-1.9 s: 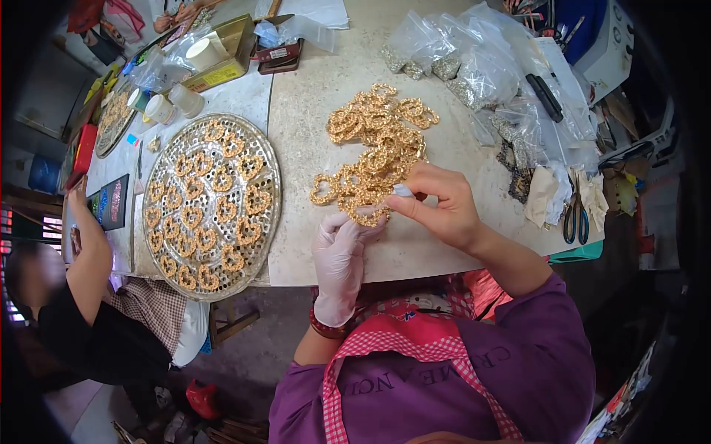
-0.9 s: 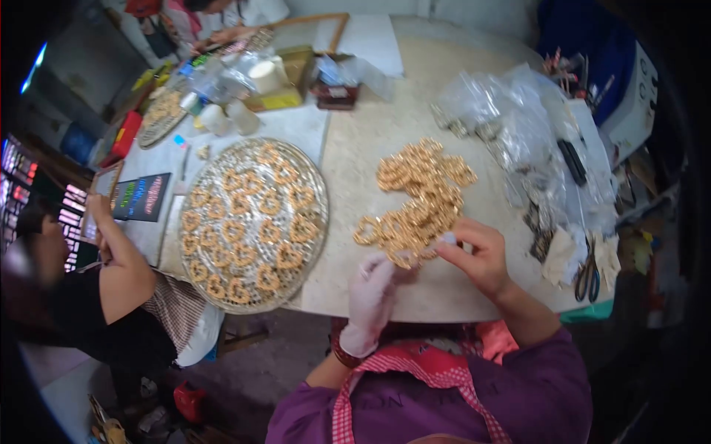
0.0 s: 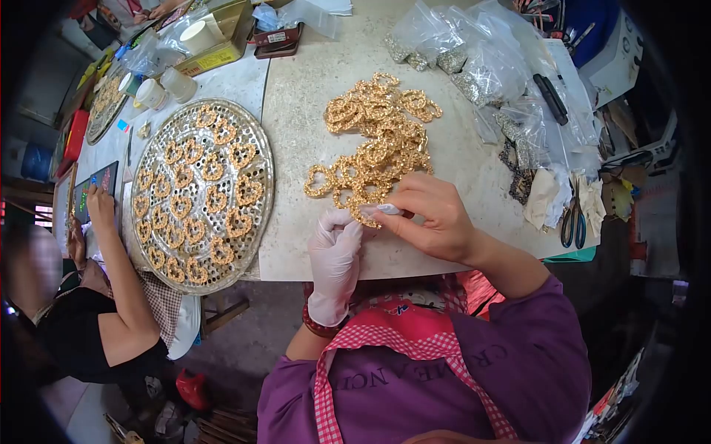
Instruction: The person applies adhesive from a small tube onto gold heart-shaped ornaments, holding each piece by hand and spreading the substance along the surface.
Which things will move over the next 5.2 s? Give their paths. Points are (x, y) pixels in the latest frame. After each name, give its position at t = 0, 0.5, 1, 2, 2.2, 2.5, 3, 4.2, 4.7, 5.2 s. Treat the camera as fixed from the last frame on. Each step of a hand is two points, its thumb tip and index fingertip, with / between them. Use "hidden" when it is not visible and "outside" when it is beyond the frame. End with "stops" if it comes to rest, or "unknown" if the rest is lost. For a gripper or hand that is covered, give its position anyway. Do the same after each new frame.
small white adhesive tube: (391, 210) (401, 206) (394, 212) (407, 188) (407, 188) (404, 196) (404, 196) (397, 214) (391, 216) (402, 205)
right hand: (381, 218)/(392, 213) (392, 213)/(397, 209) (387, 218)/(394, 213) (397, 194)/(406, 192) (398, 194)/(407, 193) (395, 201)/(401, 197) (395, 203)/(399, 200) (389, 219)/(392, 213) (386, 221)/(389, 214) (395, 211)/(401, 208)

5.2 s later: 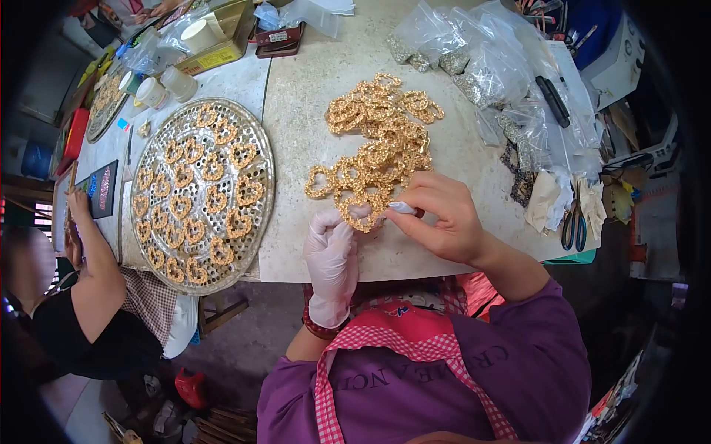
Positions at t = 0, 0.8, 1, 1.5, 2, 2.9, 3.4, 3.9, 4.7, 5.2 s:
gold heart-shaped ornament: (362, 212) (361, 214) (363, 214) (368, 218) (380, 223) (377, 223) (367, 214) stops
small white adhesive tube: (403, 208) (406, 202) (407, 199) (408, 196) (402, 203) (394, 214) stops
left hand: (343, 223)/(344, 216) (347, 223)/(343, 215) (345, 224)/(344, 217) (353, 227)/(347, 220) (366, 230)/(362, 222) (364, 231)/(358, 221) (354, 225)/(348, 218) stops
right hand: (396, 213)/(403, 210) (397, 208)/(406, 204) (399, 206)/(407, 203) (399, 202)/(409, 201) (394, 211)/(401, 206) (390, 220)/(391, 213) stops

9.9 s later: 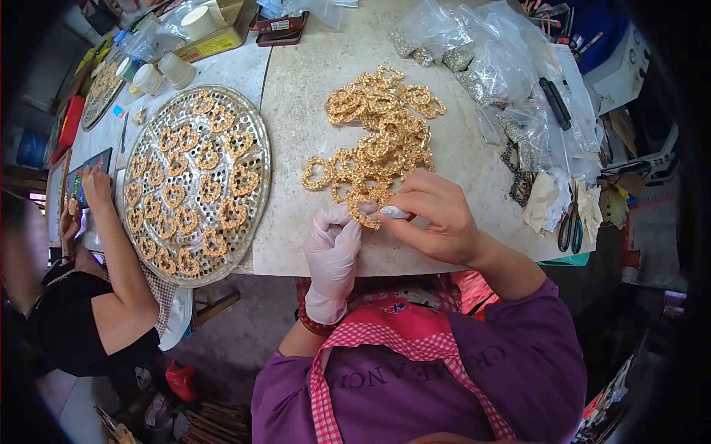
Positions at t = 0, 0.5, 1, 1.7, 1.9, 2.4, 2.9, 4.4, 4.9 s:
left hand: (356, 222)/(349, 214) (359, 224)/(351, 216) (363, 227)/(356, 217) (367, 225)/(361, 213) (367, 224)/(362, 211) (368, 225)/(362, 211) (369, 228)/(364, 213) (369, 230)/(364, 217) (369, 229)/(363, 219)

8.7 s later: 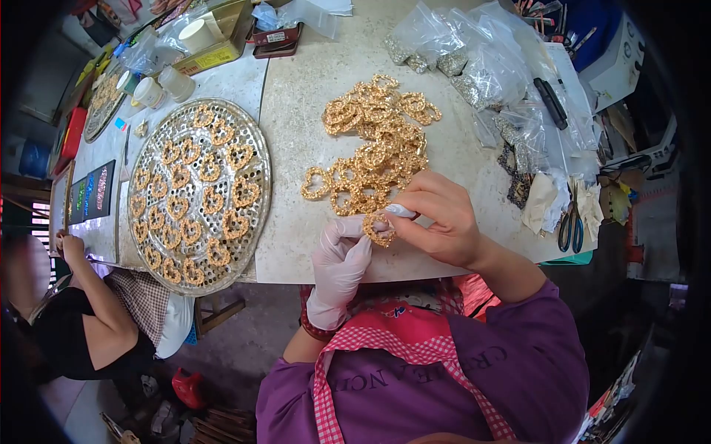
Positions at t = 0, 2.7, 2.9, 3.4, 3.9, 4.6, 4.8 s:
small white adhesive tube: (400, 211) hidden (397, 214) (398, 215) (396, 218) (400, 215) (411, 198)
left hand: (369, 236)/(368, 224) (367, 235)/(365, 223) (368, 235)/(365, 225) (370, 235)/(366, 223) (367, 236)/(365, 224) (365, 234)/(362, 222) (352, 229)/(350, 218)

